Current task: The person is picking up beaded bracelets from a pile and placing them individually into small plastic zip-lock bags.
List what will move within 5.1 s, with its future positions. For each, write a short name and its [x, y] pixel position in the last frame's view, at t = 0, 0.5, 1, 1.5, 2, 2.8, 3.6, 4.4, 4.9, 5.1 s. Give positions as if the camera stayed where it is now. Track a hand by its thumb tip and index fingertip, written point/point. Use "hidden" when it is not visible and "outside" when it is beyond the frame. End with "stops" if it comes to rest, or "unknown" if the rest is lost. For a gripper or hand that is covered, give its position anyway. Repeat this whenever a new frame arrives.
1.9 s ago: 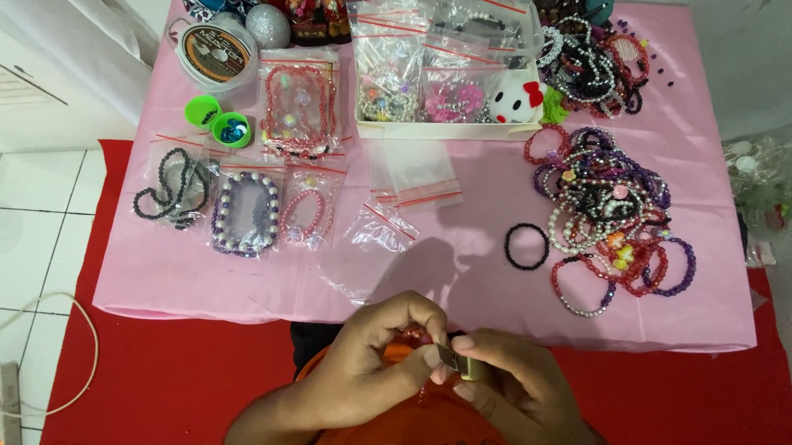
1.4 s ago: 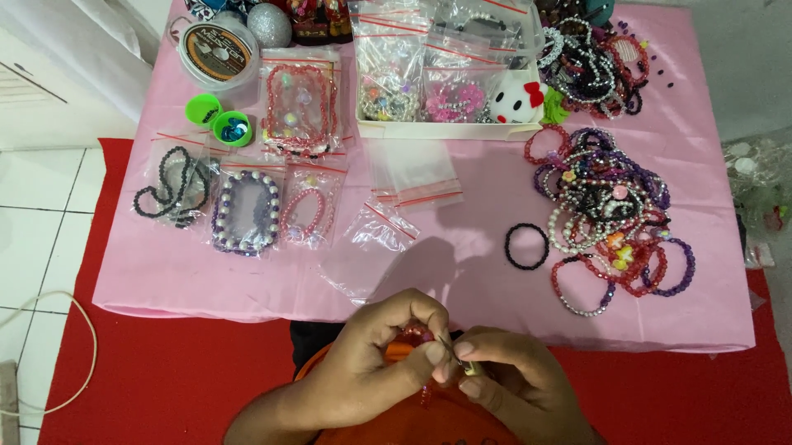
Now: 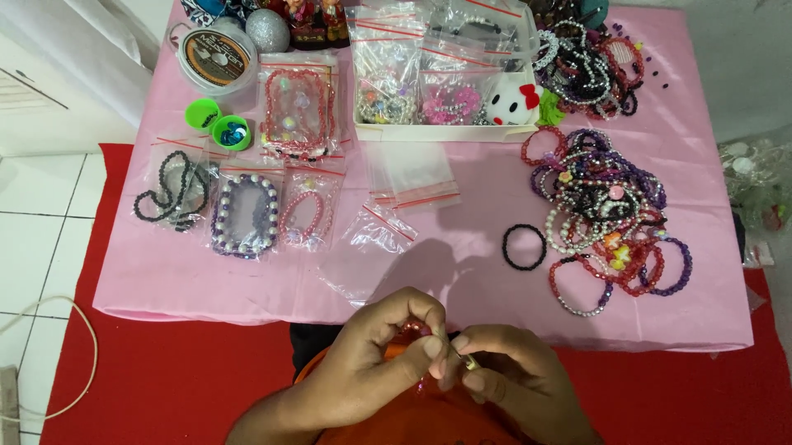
red beaded bracelet: [415, 333] [417, 333] [421, 334] [417, 330] [431, 346] [456, 355] [460, 346] [406, 316] [396, 328] [415, 322]
yellow utility knife: [471, 363] [477, 364] [488, 360] [500, 322] [514, 264] [510, 262] [510, 262] [510, 262] [512, 260] [537, 251]
left hand: [441, 336]/[438, 347] [443, 337]/[440, 345] [443, 341]/[449, 325] [435, 335]/[418, 319] [439, 331]/[434, 349] [451, 355]/[445, 342] [455, 351]/[449, 339] [417, 320]/[428, 322] [416, 326]/[421, 327] [434, 324]/[431, 316]
right hand: [471, 378]/[460, 348] [472, 376]/[455, 354] [486, 365]/[476, 334] [496, 334]/[494, 304] [487, 260]/[475, 235] [466, 364]/[466, 340] [468, 355]/[466, 343] [501, 283]/[502, 267] [518, 270]/[524, 252] [542, 264]/[540, 257]

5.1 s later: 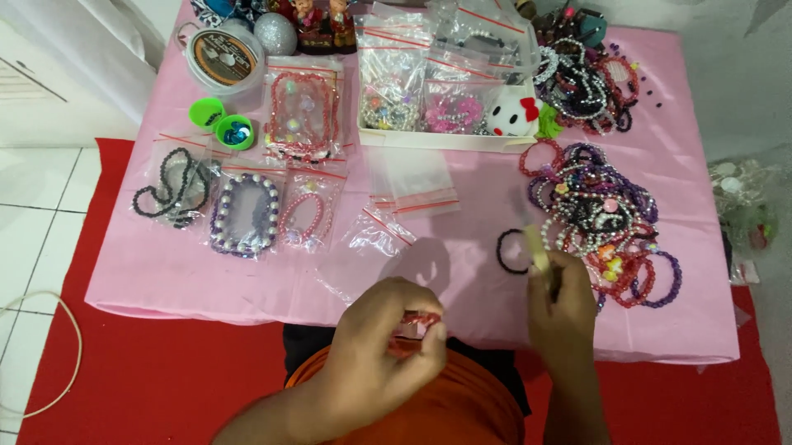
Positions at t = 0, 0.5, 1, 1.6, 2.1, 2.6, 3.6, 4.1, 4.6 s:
red beaded bracelet: [418, 321] [439, 314] [444, 323] [426, 319] [413, 325] [413, 333] [420, 341] stops
yellow utility knife: [540, 255] [550, 282] [564, 301] [537, 326] [481, 361] [507, 395] [475, 373] [477, 375] [478, 384]
left hand: [436, 324]/[434, 316] [454, 312]/[451, 305] [459, 326]/[457, 311] [450, 321]/[443, 310] [432, 334]/[436, 338] [432, 336]/[433, 341] [443, 352]/[438, 352] [440, 345]/[440, 348] [431, 361]/[441, 353]
right hand: [539, 270]/[537, 263] [467, 314]/[466, 308] [472, 312]/[468, 323] [463, 314]/[455, 319] [474, 377]/[462, 353] [488, 385]/[489, 395] [472, 382]/[463, 348] [474, 382]/[458, 344] [478, 377]/[467, 346]

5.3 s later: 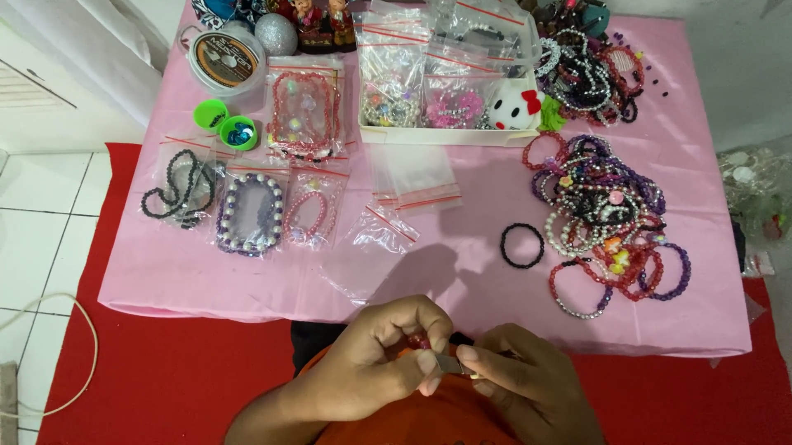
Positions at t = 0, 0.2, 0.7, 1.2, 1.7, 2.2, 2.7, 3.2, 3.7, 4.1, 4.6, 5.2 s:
red beaded bracelet: [418, 342] [418, 344] [413, 343] [420, 334] [419, 327] [413, 326] [422, 335] [422, 335] [423, 316] [430, 307] [471, 282] [495, 272]
yellow utility knife: [473, 373] [472, 372] [475, 371] [482, 377] [485, 377] [502, 360] [487, 381] [501, 341] [497, 266] [490, 276] stops
clear zip-lock bag: [368, 253] [368, 253] [368, 253] [368, 253] [368, 253] [368, 253] [368, 253] [368, 253] [368, 253] [368, 253] [373, 246] [406, 272]
left hand: [439, 353]/[438, 354] [441, 354]/[441, 356] [439, 353]/[439, 355] [445, 343]/[441, 349] [439, 337]/[442, 343] [433, 334]/[430, 345] [436, 346]/[442, 347] [436, 346]/[440, 347] [442, 323]/[424, 315] [423, 300]/[432, 294] [390, 253]/[383, 234] [400, 241]/[405, 233]
right hand: [476, 375]/[467, 347] [476, 375]/[463, 347] [480, 376]/[460, 347] [485, 378]/[458, 342] [483, 376]/[455, 337] [499, 363]/[486, 319] [486, 382]/[474, 342] [496, 347]/[487, 307] [480, 257]/[471, 239] [438, 319]/[428, 276] [486, 291]/[475, 274] [522, 279]/[504, 255]

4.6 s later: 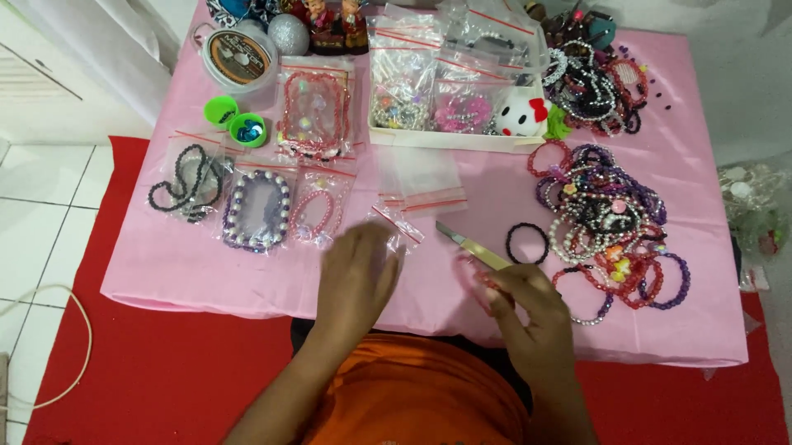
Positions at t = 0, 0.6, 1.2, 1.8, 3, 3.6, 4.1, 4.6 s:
red beaded bracelet: [478, 283] [502, 273] [501, 285] [488, 250] [439, 279] [443, 275] [444, 279] hidden
clear zip-lock bag: [384, 244] [415, 271] [444, 307] [441, 275] [436, 275] [442, 276] [449, 284] [448, 306]
left hand: [398, 252]/[391, 233] [409, 240]/[413, 233] [451, 307]/[423, 291] [422, 263]/[431, 256] [425, 251]/[443, 246] [417, 249]/[421, 236] [427, 264]/[426, 256] [439, 279]/[442, 279]
right hand: [492, 292]/[482, 275] [529, 281]/[512, 257] [565, 272]/[519, 254] [555, 220]/[530, 211] [474, 263]/[451, 251] [472, 266]/[456, 266] [467, 287]/[466, 263] [452, 289]/[448, 287]

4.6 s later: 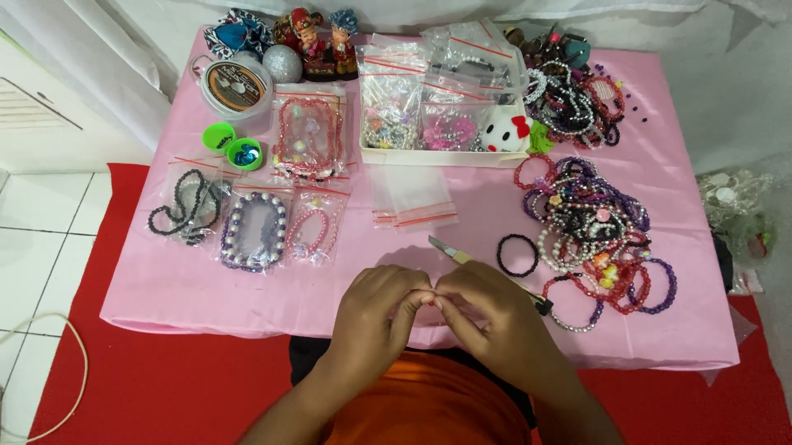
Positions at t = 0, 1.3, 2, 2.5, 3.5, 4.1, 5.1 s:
red beaded bracelet: hidden [406, 294] [418, 266] [315, 124] [307, 137] stops
clear zip-lock bag: [431, 314] [408, 291] [414, 261] [316, 128] [310, 137] stops
clear zip-lock bag: [418, 195] [418, 195] [418, 195] [418, 195] [418, 195] [421, 199] [464, 281]
left hand: [426, 291]/[429, 290] [362, 249]/[366, 250] [397, 268]/[399, 238] [289, 132]/[266, 93] [320, 122]/[286, 72] [406, 271]/[407, 262] [423, 304]/[425, 245]
right hand: [439, 300]/[434, 298] [439, 332]/[433, 261] [443, 285]/[441, 294] [336, 155]/[344, 139] [421, 232]/[423, 211] [434, 219]/[436, 224] [503, 269]/[493, 271]

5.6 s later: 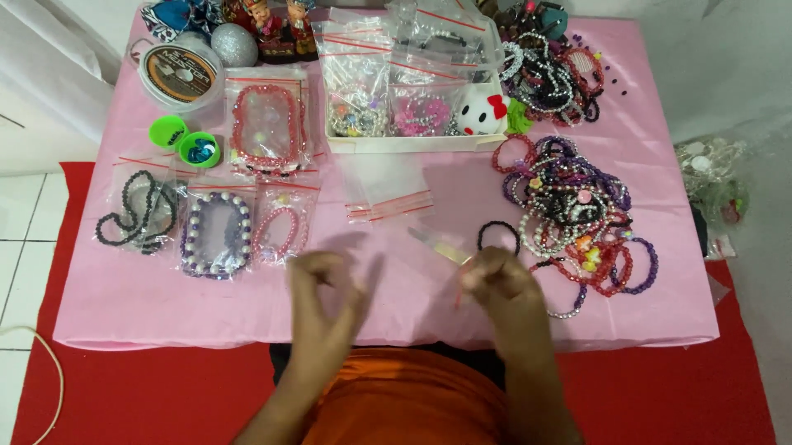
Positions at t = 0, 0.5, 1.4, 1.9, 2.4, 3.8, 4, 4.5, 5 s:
clear zip-lock bag: [433, 274] [402, 291] [396, 280] [367, 246] stops
bunch of assorted beaded bracelets: [570, 210] [570, 210] [570, 210] [574, 208] [685, 169] [610, 205] [601, 205] [580, 215] [580, 215]
left hand: [362, 285]/[343, 266] [373, 310]/[375, 306] [346, 277]/[343, 281] [328, 262]/[303, 240] [325, 260]/[304, 243] [324, 265]/[308, 246] stops
right hand: [463, 279]/[478, 278] [423, 312]/[442, 328] [450, 289]/[457, 281] [544, 219]/[575, 178] [708, 177]/[730, 140] [652, 176]/[646, 162] [659, 176]/[656, 156] [641, 181]/[636, 168] [568, 165]/[562, 169]

